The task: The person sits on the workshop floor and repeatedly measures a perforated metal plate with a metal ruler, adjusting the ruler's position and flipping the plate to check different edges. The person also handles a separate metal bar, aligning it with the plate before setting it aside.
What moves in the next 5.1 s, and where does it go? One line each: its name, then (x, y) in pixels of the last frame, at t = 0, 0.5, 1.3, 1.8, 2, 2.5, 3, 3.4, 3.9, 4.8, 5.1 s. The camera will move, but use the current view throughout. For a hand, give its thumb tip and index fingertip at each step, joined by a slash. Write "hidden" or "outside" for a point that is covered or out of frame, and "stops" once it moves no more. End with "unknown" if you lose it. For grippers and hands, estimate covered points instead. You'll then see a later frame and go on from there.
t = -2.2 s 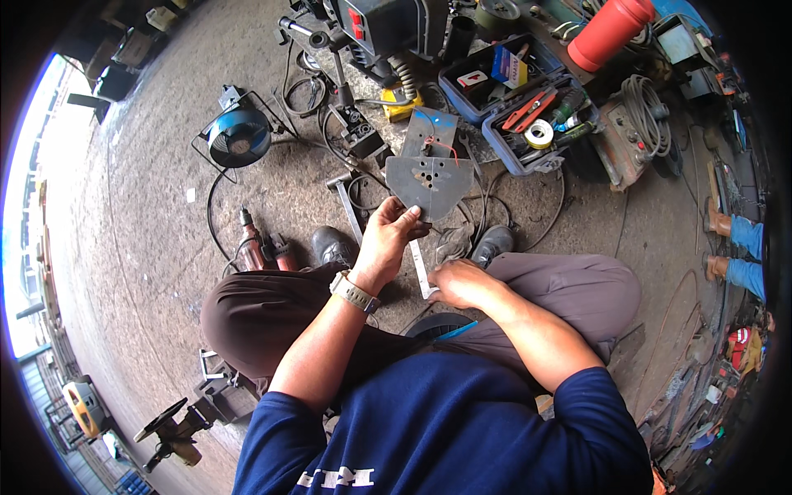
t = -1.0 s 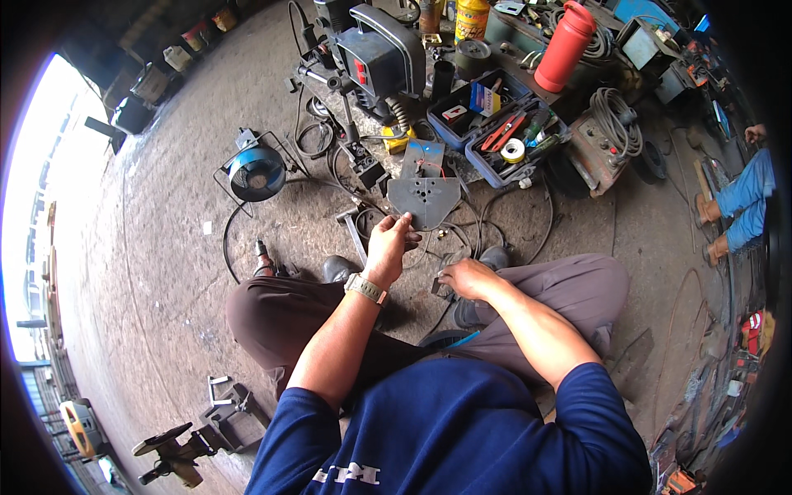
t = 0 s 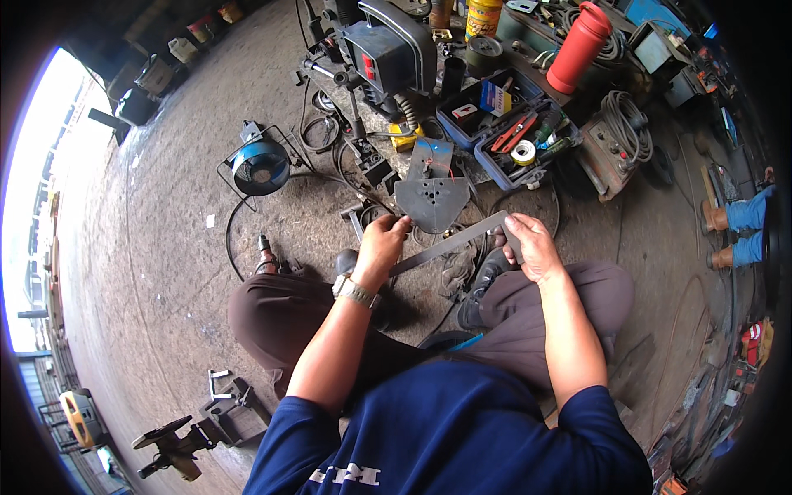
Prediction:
perforated metal plate: (432, 203) (432, 203) (432, 203) (432, 203) (432, 203) (434, 198) (431, 203) (408, 232) (378, 251) (378, 242) (377, 244)
L-shaped metal square ruler: (450, 243) (431, 222) (402, 229) (400, 223) (406, 221) (424, 204) (433, 201) (435, 191) (398, 181) stops
left hand: (405, 217)/(404, 224) (370, 216)/(372, 218) (365, 207)/(366, 209) (370, 205)/(371, 207) (372, 210)/(380, 214) (412, 215)/(414, 221) (413, 212)/(413, 213) (388, 235)/(389, 235) (364, 264)/(363, 259) (369, 254)/(367, 251) (366, 257)/(365, 253)
right hand: (507, 217)/(499, 230) (494, 222)/(482, 230) (444, 260)/(442, 272) (447, 253)/(443, 261) (455, 246)/(450, 255) (479, 230)/(472, 237) (485, 222)/(478, 229) (482, 209)/(477, 213) (453, 187)/(454, 188) stops

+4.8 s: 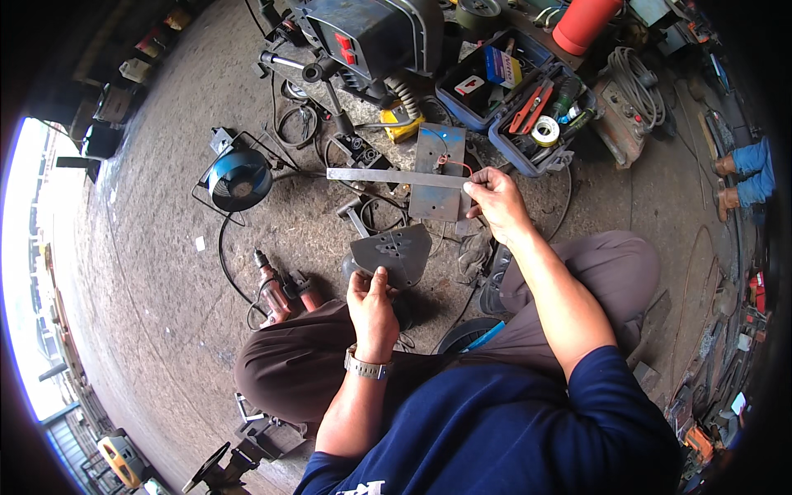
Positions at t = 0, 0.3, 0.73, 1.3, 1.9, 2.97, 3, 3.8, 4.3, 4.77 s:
perforated metal plate: (391, 254) (389, 255) (384, 256) (417, 234) (427, 207) stops
L-shaped metal square ruler: (400, 177) (399, 177) (399, 177) (425, 174) (430, 186) (423, 201) (423, 201) (418, 186) (419, 179) (418, 179)
left hand: (382, 268)/(380, 264) (380, 271)/(377, 267) (373, 274)/(370, 271) (399, 250)/(398, 247) (412, 219)/(412, 217) (378, 217)/(377, 210) (378, 217)/(377, 211) (370, 195)/(366, 191) (378, 186)/(375, 177) (379, 187)/(379, 179)
right hand: (466, 183)/(468, 184) (464, 182)/(467, 184) (462, 183)/(464, 185) (499, 185)/(501, 185) (499, 186)/(501, 187) (493, 190)/(490, 189) (492, 190)/(490, 190) (487, 176)/(484, 175) (488, 168)/(484, 168) (487, 170)/(483, 168)

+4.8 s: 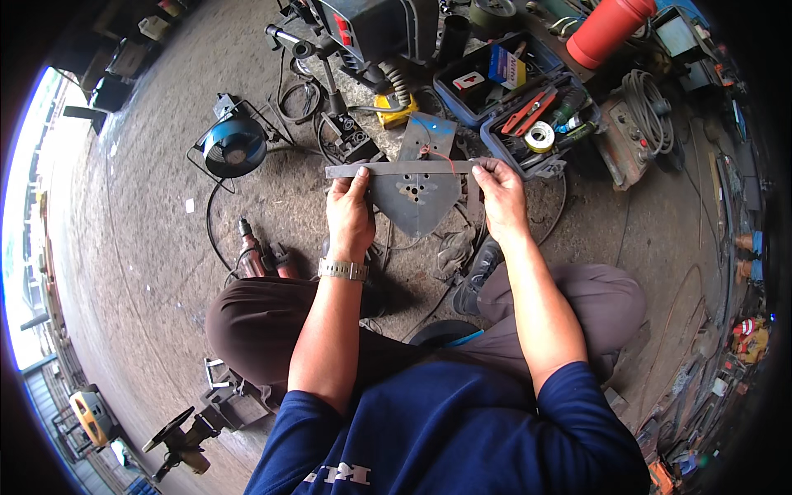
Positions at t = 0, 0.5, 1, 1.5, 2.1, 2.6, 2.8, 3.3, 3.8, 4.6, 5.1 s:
L-shaped metal square ruler: (403, 167) (402, 167) (397, 168) (395, 169) (390, 169) stops
left hand: (363, 170)/(366, 162) (357, 169)/(359, 162) (353, 169)/(353, 165) (348, 169)/(349, 163) (344, 169)/(343, 167) (342, 169)/(343, 166) (340, 169)/(341, 167) (338, 168)/(338, 164) (369, 171)/(368, 167) stops
right hand: (475, 168)/(472, 166) (473, 170)/(470, 167) (468, 172)/(466, 167) (464, 173)/(462, 168) (460, 176)/(460, 167) (456, 178)/(458, 166) (455, 179)/(457, 167) (451, 180)/(455, 168) (449, 180)/(455, 168) (473, 173)/(475, 160) (461, 202)/(467, 193)

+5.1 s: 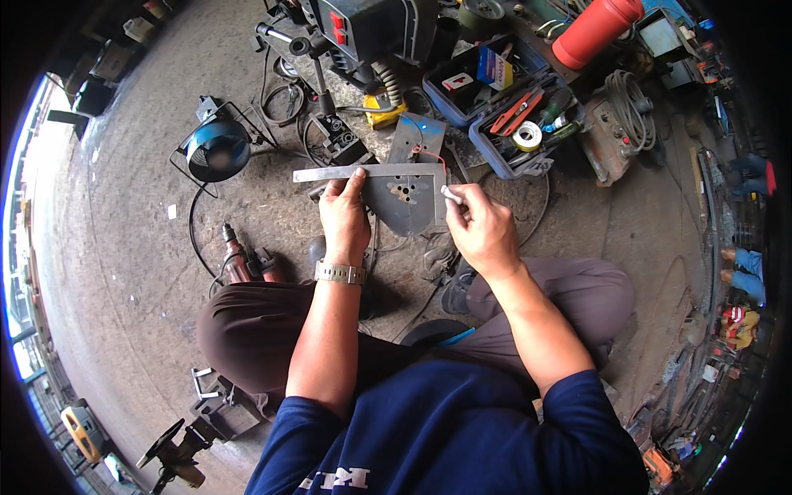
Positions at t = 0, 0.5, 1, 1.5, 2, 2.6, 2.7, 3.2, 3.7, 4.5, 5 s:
small white-tipped marker: (452, 194) (443, 177) (445, 172) (441, 174) hidden hidden hidden (465, 182) (440, 168) (448, 207) (453, 230)
right hand: (453, 201)/(458, 192) (446, 181)/(446, 171) (444, 173)/(446, 166) (439, 178)/(440, 170) (436, 177)/(441, 176) (440, 176)/(441, 176) (441, 177)/(441, 176) (468, 186)/(465, 175) (442, 171)/(439, 165) (436, 175)/(439, 171) (457, 218)/(455, 219)

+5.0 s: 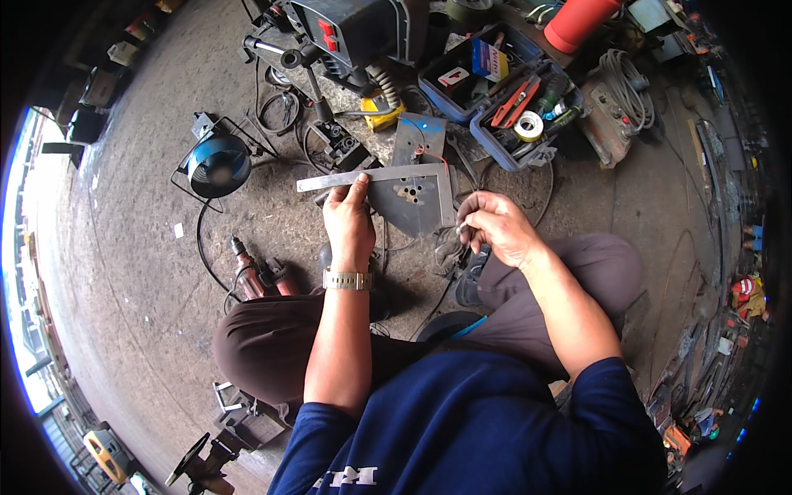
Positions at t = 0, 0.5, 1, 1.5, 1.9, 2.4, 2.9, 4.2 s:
L-shaped metal square ruler: (376, 174) (361, 180) (357, 181) (356, 181) (356, 182) (357, 181) (357, 181) (364, 178)
small white-tipped marker: (463, 228) hidden hidden hidden hidden hidden hidden (444, 212)
left hand: (363, 176)/(362, 172) (344, 180)/(344, 180) (336, 183)/(333, 182) (342, 181)/(341, 180) (357, 182)/(358, 181) (363, 181)/(363, 180) (364, 181)/(364, 180) (374, 175)/(377, 175)
right hand: (466, 215)/(464, 216) (439, 233)/(444, 229) (434, 226)/(430, 192) (432, 229)/(429, 191) (436, 228)/(430, 189) (435, 230)/(431, 192) (436, 230)/(432, 190) (446, 213)/(439, 205)

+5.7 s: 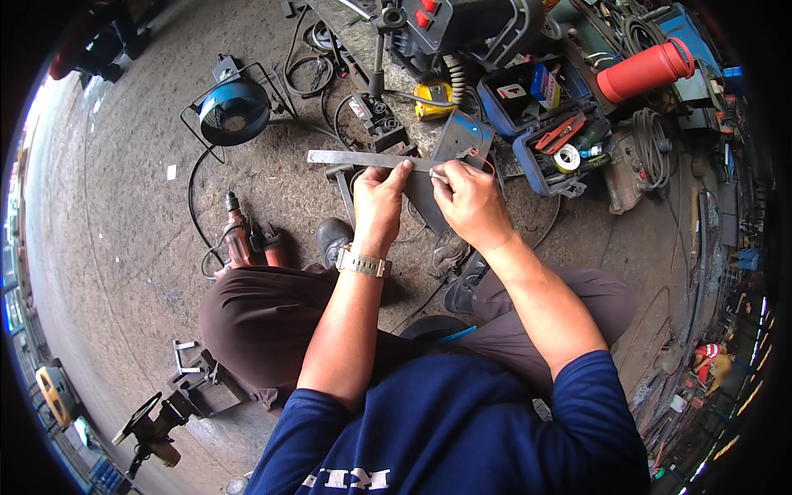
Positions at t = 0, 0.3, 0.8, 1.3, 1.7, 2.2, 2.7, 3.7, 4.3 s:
small white-tipped marker: (438, 176) (437, 176) (460, 186) (438, 179) (436, 178) (455, 217) (447, 184) (475, 204) hidden
right hand: (437, 180)/(442, 174) (436, 181)/(443, 176) (458, 189)/(464, 180) (436, 184)/(441, 178) (434, 184)/(441, 181) (455, 222)/(460, 213) (448, 189)/(450, 180) (475, 207)/(478, 204) (462, 223)/(467, 240)

